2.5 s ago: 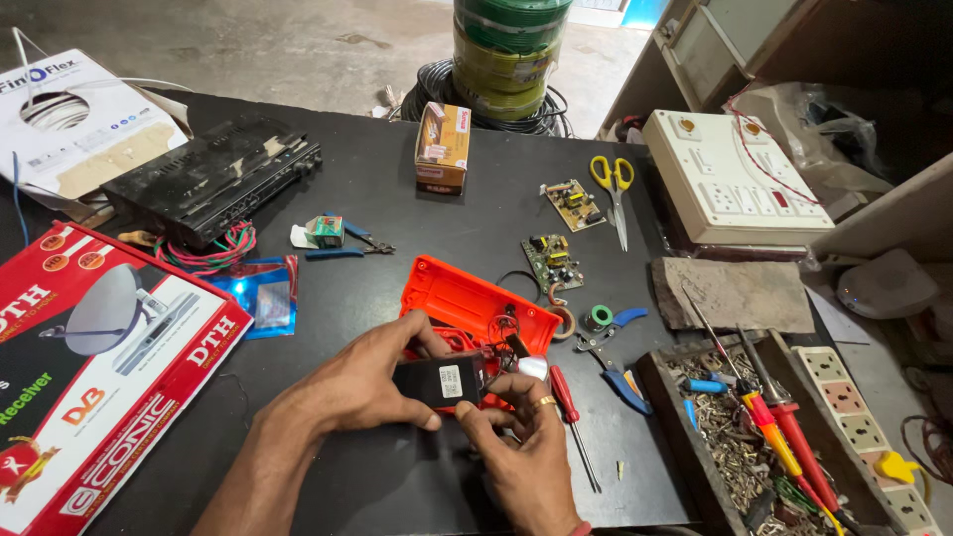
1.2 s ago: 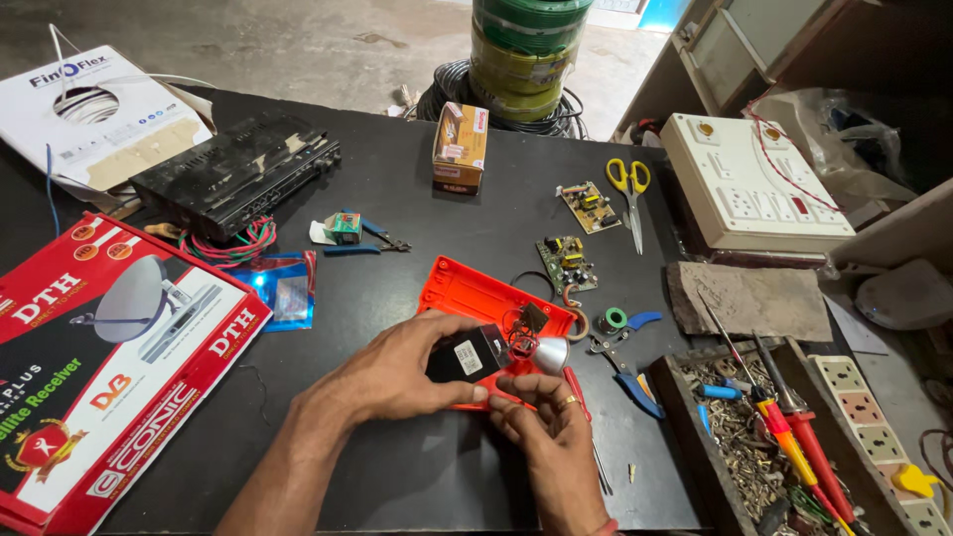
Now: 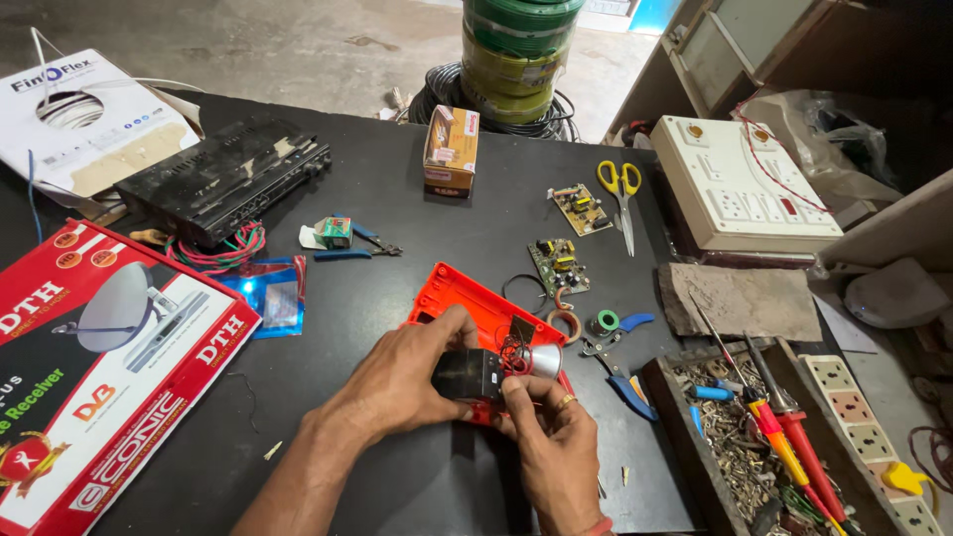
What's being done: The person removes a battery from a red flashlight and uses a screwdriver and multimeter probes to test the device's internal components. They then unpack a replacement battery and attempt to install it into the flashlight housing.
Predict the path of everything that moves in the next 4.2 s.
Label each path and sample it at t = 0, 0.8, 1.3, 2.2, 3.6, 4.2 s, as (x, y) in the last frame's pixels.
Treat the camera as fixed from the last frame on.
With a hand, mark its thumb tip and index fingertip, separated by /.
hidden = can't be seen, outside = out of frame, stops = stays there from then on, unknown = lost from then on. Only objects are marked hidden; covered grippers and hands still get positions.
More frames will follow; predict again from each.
yellow and red soldering iron: (767, 421) (767, 421) (773, 428) (816, 422) (784, 425) (840, 436)
right hand: (513, 384)/(504, 386) (810, 437)/(779, 440) (815, 449)/(789, 432) (836, 410)/(807, 402) (762, 391)/(771, 393) (857, 429)/(821, 414)

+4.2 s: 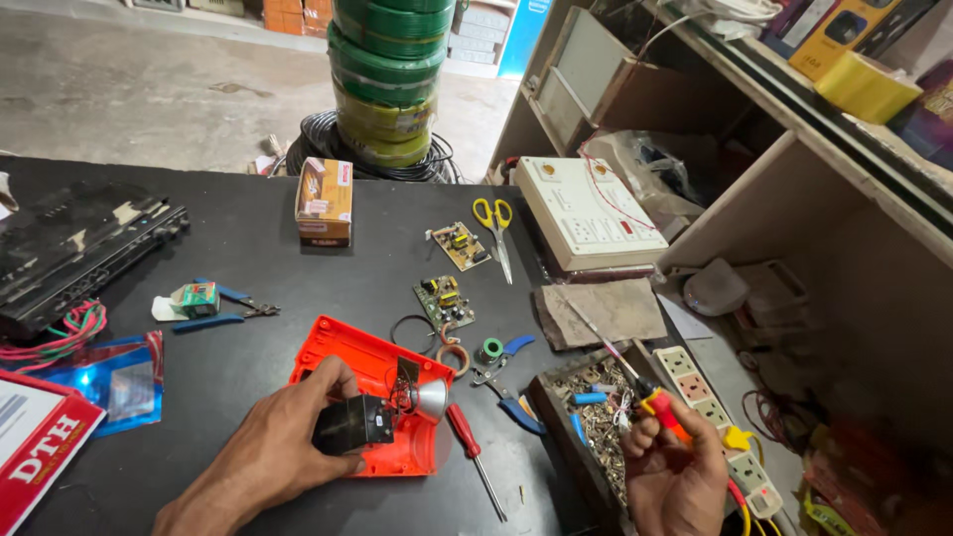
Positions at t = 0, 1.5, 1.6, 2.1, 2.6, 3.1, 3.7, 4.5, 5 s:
yellow and red soldering iron: (667, 415) (579, 484) (577, 483) (676, 449) (668, 294) (664, 276) (649, 283) (711, 327) (663, 410)
right hand: (687, 404)/(663, 397) (590, 478)/(585, 475) (590, 476)/(583, 478) (686, 435)/(672, 454) (659, 280)/(668, 296) (644, 272)/(654, 284) (628, 279)/(646, 295) (716, 309)/(708, 326) (673, 389)/(656, 407)

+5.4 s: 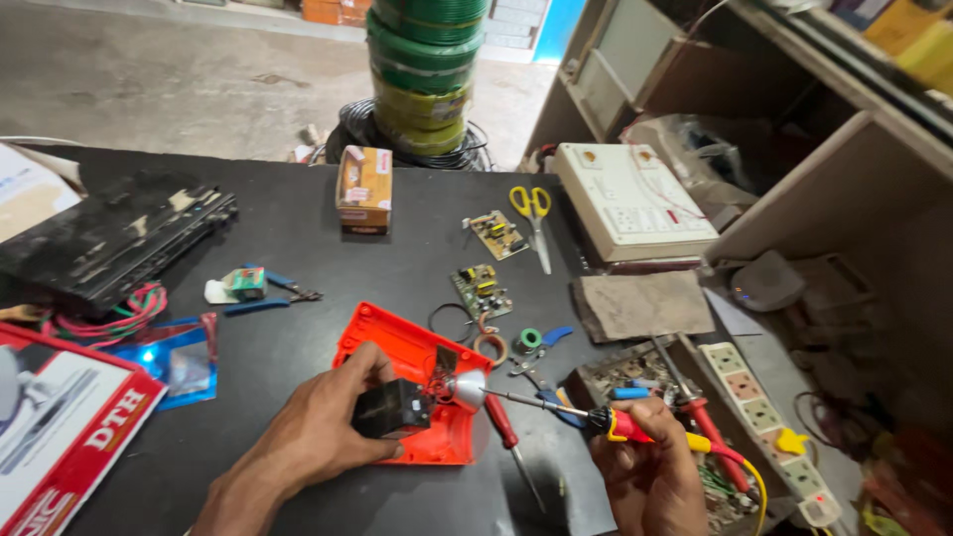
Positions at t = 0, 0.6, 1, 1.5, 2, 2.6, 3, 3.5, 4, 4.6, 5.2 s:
yellow and red soldering iron: (633, 427) (597, 432) (585, 445) (571, 450) (562, 453) (552, 481) (532, 514) stops
right hand: (648, 409)/(629, 416) (610, 416)/(594, 419) (594, 434)/(579, 429) (575, 440)/(565, 439) (569, 441)/(556, 438) (560, 467)/(551, 471) (545, 497)/(539, 503) stops

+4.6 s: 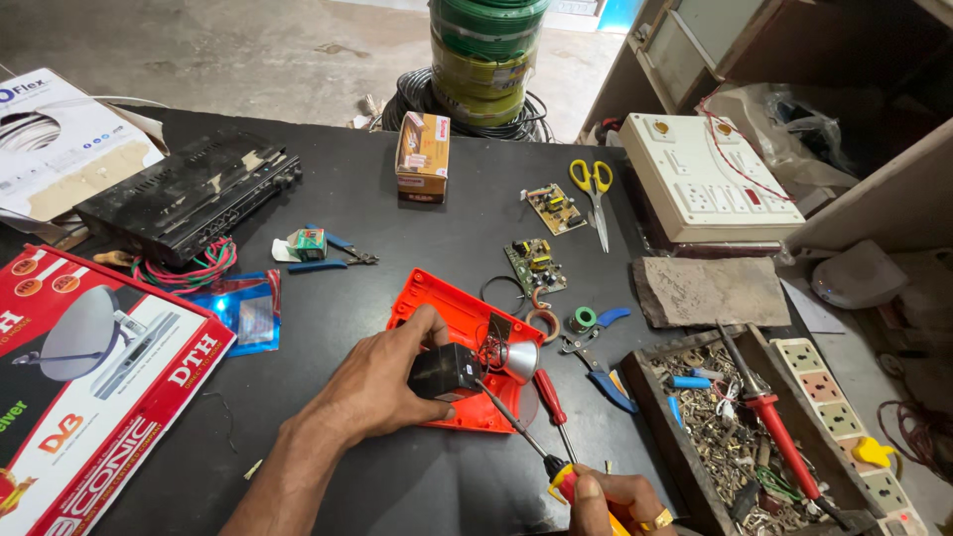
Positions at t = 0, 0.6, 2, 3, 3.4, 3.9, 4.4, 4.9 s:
yellow and red soldering iron: (576, 488) (576, 489) (793, 314) (818, 344) (684, 415) (630, 429) (609, 461) (593, 468)
right hand: (591, 477)/(587, 486) (590, 474)/(588, 487) (786, 296)/(788, 313) (814, 339)/(805, 359) (686, 386)/(691, 434) (638, 409)/(631, 424) (620, 446)/(619, 459) (601, 451)/(599, 463)

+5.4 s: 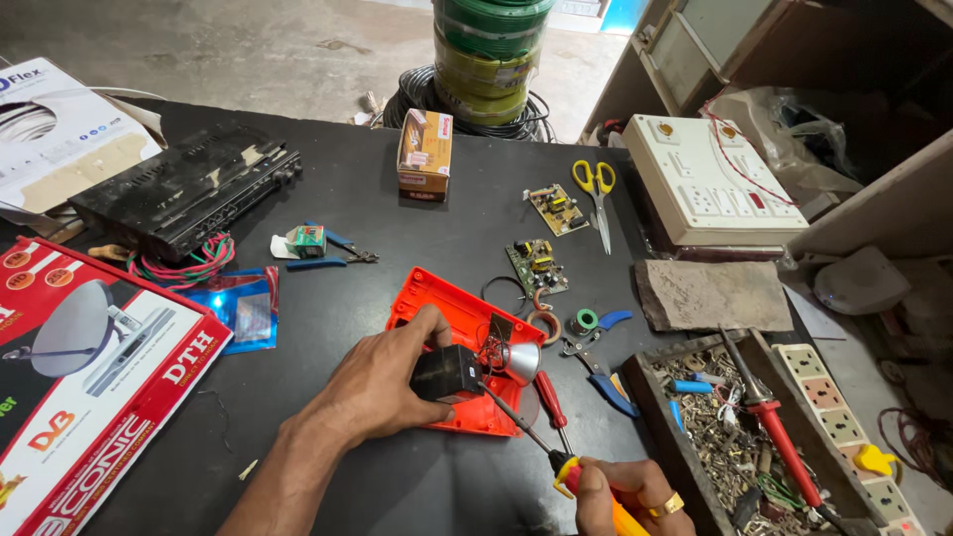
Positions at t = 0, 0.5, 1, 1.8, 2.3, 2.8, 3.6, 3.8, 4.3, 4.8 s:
yellow and red soldering iron: (581, 484) (732, 452) (778, 392) (741, 389) (744, 385) (741, 381) (736, 382) (752, 391) (684, 444) (618, 475)
right hand: (595, 465)/(595, 476) (737, 431)/(722, 450) (772, 382)/(768, 372) (724, 357)/(733, 351) (724, 361)/(733, 353) (725, 357)/(731, 350) (719, 360)/(725, 356) (750, 368)/(737, 369) (706, 434)/(685, 426) (628, 466)/(623, 463)

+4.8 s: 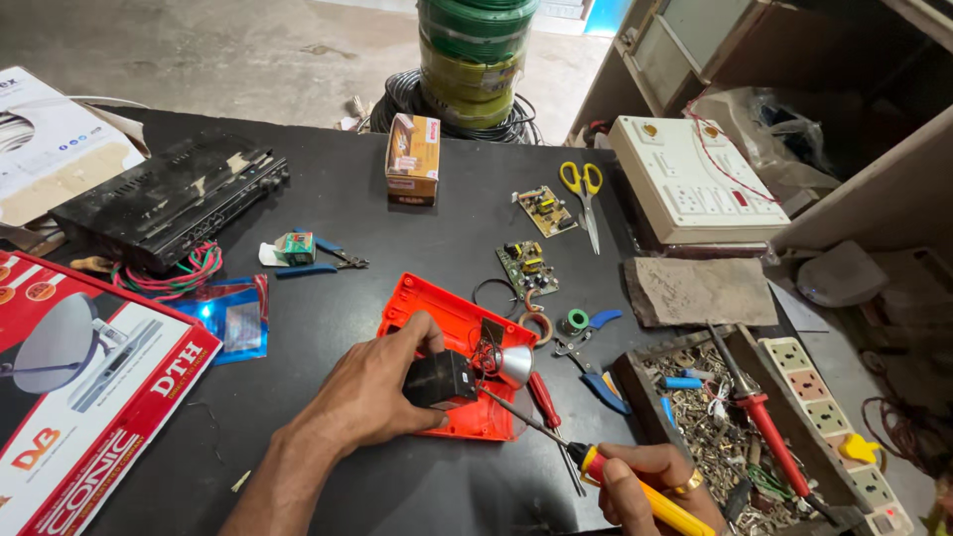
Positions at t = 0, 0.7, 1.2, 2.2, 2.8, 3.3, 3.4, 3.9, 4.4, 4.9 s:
yellow and red soldering iron: (608, 472) (596, 472) (575, 487) (566, 499) stops
right hand: (617, 463)/(613, 459) (605, 461)/(600, 462) (590, 473)/(586, 480) (582, 481)/(580, 493) stops

